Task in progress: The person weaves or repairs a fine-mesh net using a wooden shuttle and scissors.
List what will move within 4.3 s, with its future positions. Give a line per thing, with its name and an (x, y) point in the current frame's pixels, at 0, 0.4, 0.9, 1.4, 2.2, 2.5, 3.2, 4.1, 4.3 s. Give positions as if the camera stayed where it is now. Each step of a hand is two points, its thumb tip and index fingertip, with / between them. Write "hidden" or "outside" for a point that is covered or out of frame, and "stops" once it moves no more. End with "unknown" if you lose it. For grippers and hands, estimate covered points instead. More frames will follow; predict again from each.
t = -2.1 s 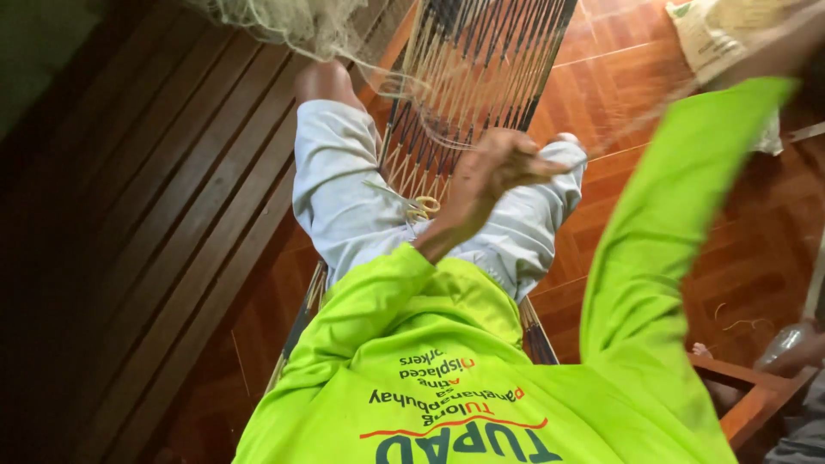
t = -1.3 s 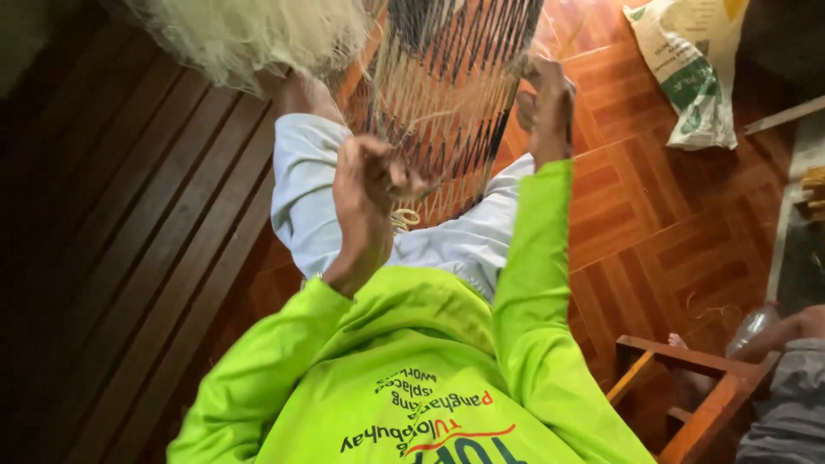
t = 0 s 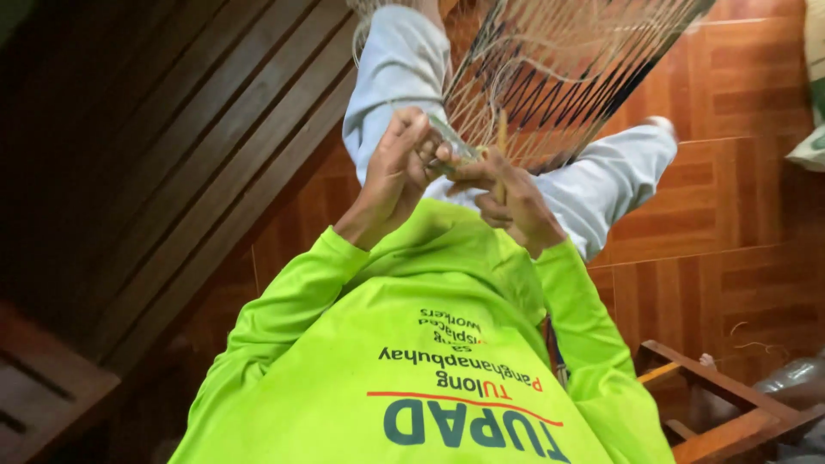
pale fine-mesh net: (432, 110) (337, 77) (290, 81) (288, 80) (253, 100) (248, 102) (268, 92) (239, 103) (237, 108)
wooden netting shuttle: (501, 144) (465, 117) (444, 118) (427, 131) (398, 122) (402, 118) (403, 120) (412, 135) (470, 136)
left hand: (419, 122)/(421, 123) (360, 124)/(363, 125) (310, 125)/(313, 133) (290, 137)/(299, 154) (258, 129)/(272, 156) (245, 127)/(258, 156) (255, 120)/(293, 116) (229, 133)/(245, 154) (214, 136)/(232, 159)
right hand: (495, 146)/(452, 170) (441, 130)/(413, 134) (407, 143)/(404, 143) (399, 149)/(403, 148) (372, 135)/(380, 143) (374, 131)/(383, 140) (373, 131)/(382, 138) (381, 158)/(385, 150) (461, 155)/(468, 148)

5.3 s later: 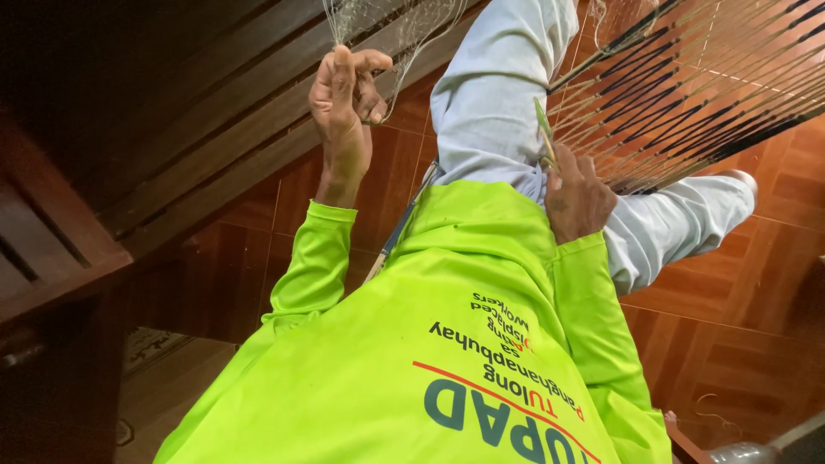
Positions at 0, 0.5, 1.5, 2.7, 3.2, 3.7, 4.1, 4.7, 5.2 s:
pale fine-mesh net: (380, 28) (386, 24) (395, 28) (400, 26) (413, 28) (414, 28) (410, 26) (411, 28) (419, 31)
wooden netting shuttle: hidden hidden (507, 132) (485, 169) (484, 162) (485, 161) (502, 164) (519, 172) (482, 175)
yellow-handled scissors: (548, 142) (544, 141) (460, 148) (450, 173) (447, 161) (446, 160) (461, 158) (480, 170) (458, 159)
left hand: (342, 58)/(363, 78) (350, 63)/(362, 93) (363, 73)/(377, 103) (371, 69)/(376, 88) (390, 70)/(390, 92) (400, 70)/(397, 92) (394, 66)/(396, 89) (391, 66)/(391, 89) (404, 69)/(398, 94)
right hand: (550, 167)/(558, 148) (543, 167)/(557, 153) (467, 173)/(457, 147) (453, 197)/(449, 165) (450, 192)/(448, 158) (450, 187)/(449, 156) (459, 185)/(463, 155) (479, 197)/(482, 165) (461, 193)/(467, 164)

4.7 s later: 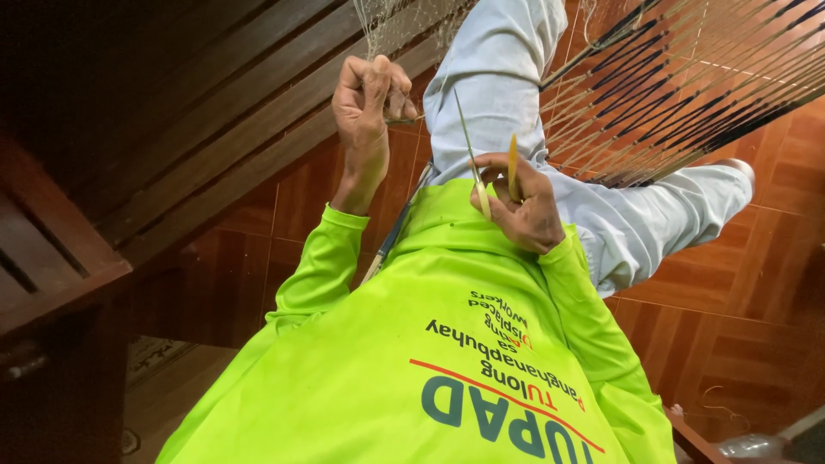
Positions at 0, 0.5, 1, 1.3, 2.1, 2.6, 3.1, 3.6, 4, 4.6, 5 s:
pale fine-mesh net: (400, 28) (408, 31) (422, 29) (423, 31) (410, 30) (407, 32) (420, 36) (428, 38) (412, 35) outside outside
wooden netting shuttle: (513, 169) (477, 173) (502, 166) (512, 160) (521, 164) (506, 167) (502, 167) (507, 160) (554, 170) (546, 122) (540, 85)
yellow-handled scissors: (474, 168) (452, 157) (462, 153) (471, 155) (480, 157) (463, 168) (460, 169) (463, 167) (518, 150) (536, 165) (539, 161)
left hand: (382, 67)/(382, 90) (394, 70)/(389, 94) (416, 81)/(407, 103) (411, 80)/(406, 104) (427, 98)/(394, 92) (428, 88)/(388, 94) (434, 94)/(402, 98) (447, 102)/(408, 105) (423, 95)/(398, 88) (385, 75)/(389, 87) (404, 75)/(409, 93)
right hand: (475, 195)/(476, 163) (457, 191)/(461, 162) (459, 183)/(467, 151) (467, 180)/(475, 148) (473, 191)/(478, 162) (475, 202)/(464, 174) (472, 199)/(458, 180) (469, 193)/(464, 175) (516, 183)/(526, 152) (551, 185)/(554, 168) (536, 73)/(487, 67)

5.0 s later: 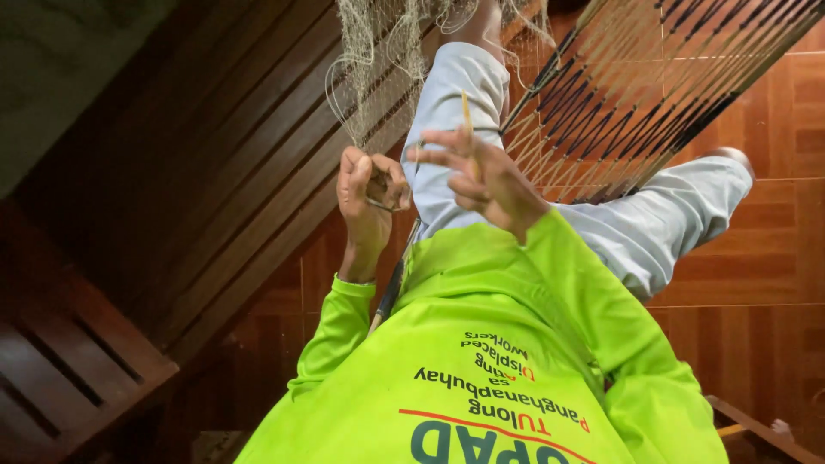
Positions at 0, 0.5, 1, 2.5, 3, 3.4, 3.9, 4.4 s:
pale fine-mesh net: (384, 64) (381, 84) (369, 98) (337, 112) (341, 114) (358, 105) (378, 115) (367, 119)
wooden netting shuttle: (472, 139) (522, 134) (567, 130) (544, 125) (537, 127) (538, 129) (530, 137) (546, 132)
left hand: (359, 159)/(367, 171) (329, 148)/(353, 160) (332, 148)/(350, 156) (338, 137)/(337, 155) (331, 136)/(343, 154) (343, 136)/(368, 148) (413, 160)/(376, 177) (395, 154)/(364, 172)
right hand: (462, 132)/(427, 135) (562, 127)/(545, 130) (541, 127)/(527, 133) (513, 121)/(511, 131) (502, 131)/(507, 140) (505, 134)/(509, 145) (496, 140)/(502, 149) (510, 136)/(515, 143)

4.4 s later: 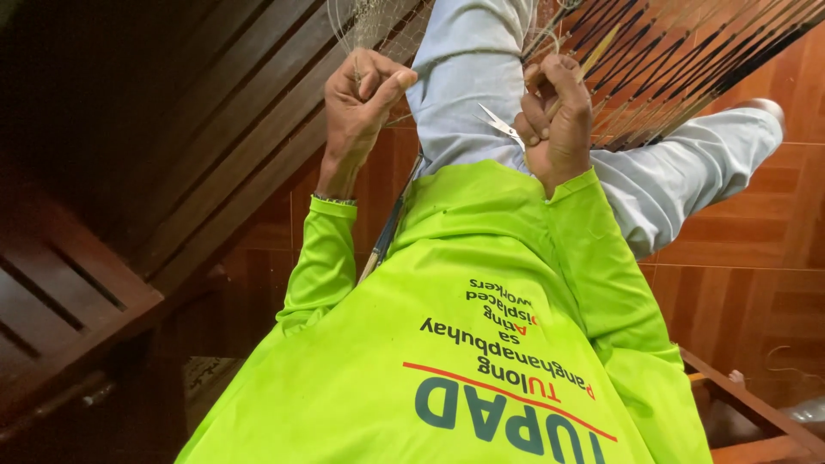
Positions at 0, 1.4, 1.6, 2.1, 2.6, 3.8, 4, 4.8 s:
pale fine-mesh net: (374, 26) (359, 7) (359, 4) outside (360, 3) outside outside outside
wooden netting shuttle: (592, 61) (632, 76) (630, 77) (621, 60) (621, 60) (602, 57) (606, 56) (620, 63)
left hand: (406, 75)/(368, 97) (313, 41)/(337, 39) (316, 41)/(340, 38) (318, 47)/(333, 53) (310, 48)/(334, 55) (307, 47)/(331, 57) (308, 42)/(333, 57) (325, 48)/(362, 76)
right hand: (546, 62)/(551, 72) (612, 50)/(612, 57) (608, 51)/(608, 60) (578, 56)/(580, 65) (579, 53)/(580, 65) (554, 58)/(556, 72) (554, 60)/(552, 70) (571, 61)/(570, 66)

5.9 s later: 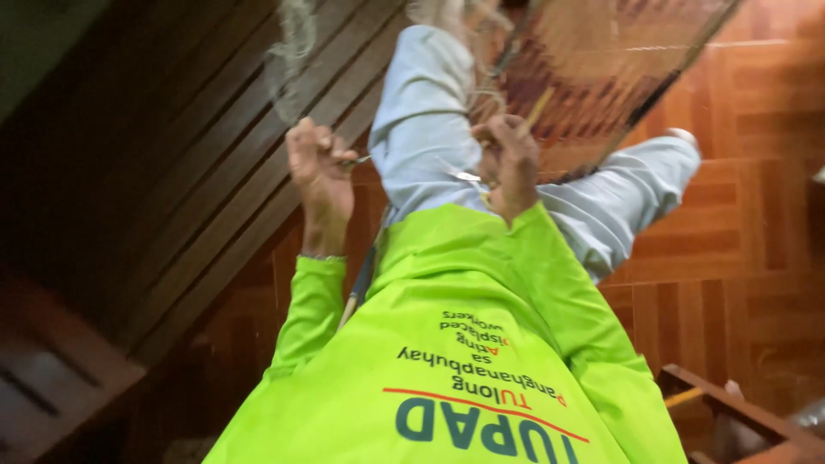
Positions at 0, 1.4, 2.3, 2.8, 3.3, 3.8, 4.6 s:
pale fine-mesh net: (329, 64) (316, 80) (298, 86) (283, 93) (279, 89) (283, 81) (283, 90)
wooden netting shuttle: (532, 116) (516, 113) (497, 106) (480, 102) (477, 94) (369, 113) (334, 125)
left hand: (304, 125)/(310, 140) (296, 128)/(306, 153) (262, 141)/(281, 153) (250, 151)/(275, 160) (253, 155)/(274, 163) (263, 153)/(282, 164) (268, 150)/(291, 159)
right hand: (493, 117)/(483, 126) (482, 114)/(484, 120) (461, 115)/(467, 123) (440, 118)/(449, 128) (478, 102)/(448, 113) (394, 113)/(381, 111) (355, 116)/(346, 116)

